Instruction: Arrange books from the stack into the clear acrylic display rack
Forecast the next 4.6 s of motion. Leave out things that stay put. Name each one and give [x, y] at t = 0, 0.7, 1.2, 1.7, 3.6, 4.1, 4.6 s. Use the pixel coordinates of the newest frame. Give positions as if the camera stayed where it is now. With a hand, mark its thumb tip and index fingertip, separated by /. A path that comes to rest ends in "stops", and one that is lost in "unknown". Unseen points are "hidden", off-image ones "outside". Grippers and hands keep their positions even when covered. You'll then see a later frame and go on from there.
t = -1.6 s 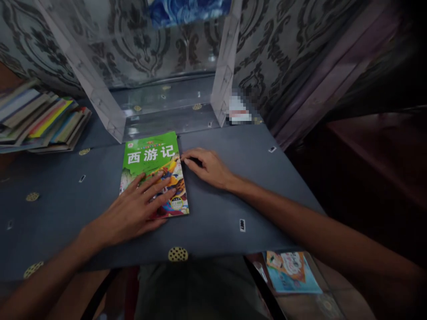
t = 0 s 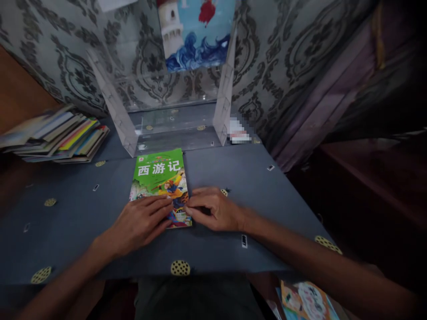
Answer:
green Journey to the West book: [160, 188] [158, 192] [158, 193] [156, 198] [174, 174] stops
left hand: [170, 218]/[175, 208] [148, 184]/[147, 171] [146, 183]/[143, 169] [139, 176]/[138, 171] unknown
right hand: [185, 208]/[190, 218] [174, 168]/[170, 157] [166, 196]/[171, 170] [164, 213]/[171, 180] [208, 169]/[198, 162] [209, 170]/[207, 160] [210, 164]/[200, 159]

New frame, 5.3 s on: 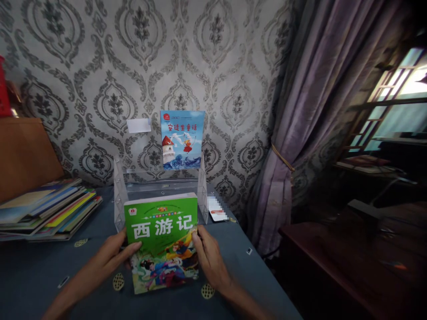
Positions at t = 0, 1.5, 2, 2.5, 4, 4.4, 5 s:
green Journey to the West book: [163, 246] [159, 230] [175, 136] [181, 149] [184, 160] stops
left hand: [142, 248]/[144, 237] [144, 230]/[151, 213] unknown
right hand: [194, 233]/[189, 238] [183, 223]/[181, 222] [204, 140]/[198, 129] [201, 148]/[198, 138] [204, 155]/[199, 152] [203, 153]/[200, 150] [202, 152]/[201, 149]

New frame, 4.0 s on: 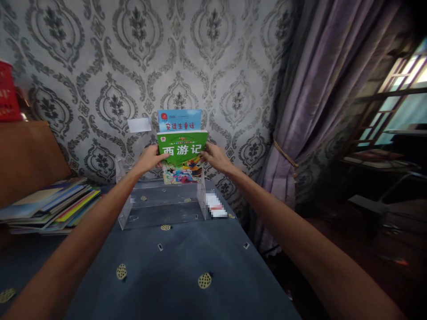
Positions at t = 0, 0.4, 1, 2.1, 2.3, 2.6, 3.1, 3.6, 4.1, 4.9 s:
left hand: [169, 155]/[167, 154] [165, 155]/[162, 151] [165, 155]/[163, 150] [164, 147]/[157, 146] [163, 149]/[158, 149] [164, 152]/[158, 152] [163, 155]/[158, 154] stops
right hand: [201, 152]/[196, 150] [200, 151]/[198, 148] [200, 150]/[199, 147] [201, 149]/[197, 152] [201, 150]/[198, 151] [202, 152]/[200, 151] [203, 155]/[202, 154] [203, 157]/[201, 156] [203, 162]/[202, 161] [202, 164]/[198, 162]

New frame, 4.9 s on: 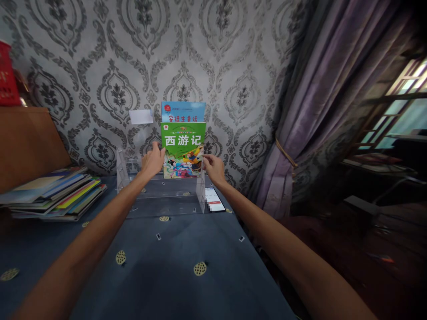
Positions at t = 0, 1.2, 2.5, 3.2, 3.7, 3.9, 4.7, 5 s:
blue book with cream text panel: [37, 186] [37, 186] [32, 186] [18, 196] [29, 233] [50, 253] [53, 259] [89, 265]
left hand: [163, 149]/[158, 146] [162, 151]/[159, 148] [27, 203]/[27, 188] [13, 218]/[29, 205] outside/[27, 265] outside/[11, 289] [49, 247]/[53, 240] [83, 248]/[88, 238]
right hand: [203, 159]/[200, 157] [205, 163]/[201, 161] [163, 233]/[162, 235] [164, 234]/[162, 237] [164, 235]/[162, 238] [164, 236]/[162, 239] [166, 238]/[162, 240] [167, 238]/[161, 239]

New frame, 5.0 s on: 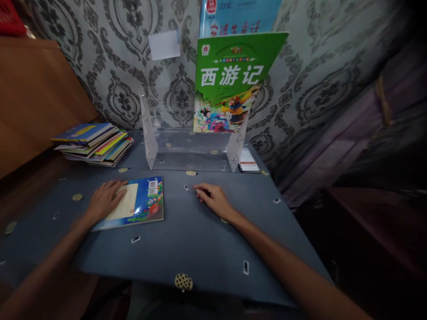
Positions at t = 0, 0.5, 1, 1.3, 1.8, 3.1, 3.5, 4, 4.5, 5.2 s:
blue book with cream text panel: [131, 202] [182, 198] [196, 196] [202, 193] [201, 194] [200, 193] [204, 193] [198, 195] stops
left hand: [124, 189]/[127, 183] [169, 184]/[170, 178] [206, 225]/[210, 199] [207, 222]/[210, 198] [205, 217]/[207, 200] [204, 215]/[207, 201] [200, 204]/[209, 197] [207, 217]/[206, 211] [203, 209]/[206, 208] [207, 216]/[206, 211]
right hand: [197, 191]/[191, 191] [209, 183]/[203, 182] [216, 189]/[208, 188] [216, 195]/[207, 192] [218, 201]/[210, 200] [217, 211]/[210, 206] [218, 215]/[216, 202] [216, 214]/[216, 215] [217, 210]/[219, 210] [216, 213]/[217, 216]

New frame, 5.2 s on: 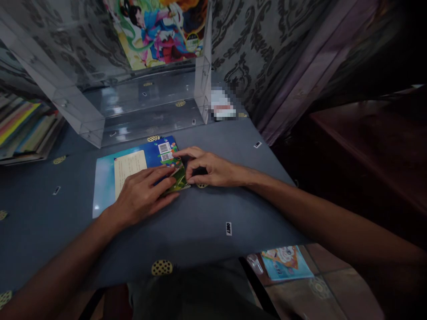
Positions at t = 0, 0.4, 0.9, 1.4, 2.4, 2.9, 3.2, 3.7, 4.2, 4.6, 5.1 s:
left hand: [175, 189]/[174, 183] [173, 185]/[174, 182] [172, 185]/[175, 181] [175, 188]/[176, 183] [172, 184]/[175, 181] [171, 185]/[175, 182] [171, 185]/[175, 181] [171, 186]/[178, 181] [172, 184]/[175, 181] stops
right hand: [187, 181]/[189, 184] [186, 175]/[188, 180] [190, 185]/[183, 180] [189, 183]/[185, 182] [190, 178]/[188, 177] [194, 193]/[185, 191] [193, 193]/[187, 194] [195, 187]/[185, 183] [186, 179]/[179, 176] [184, 176]/[178, 175] [186, 178]/[182, 178]

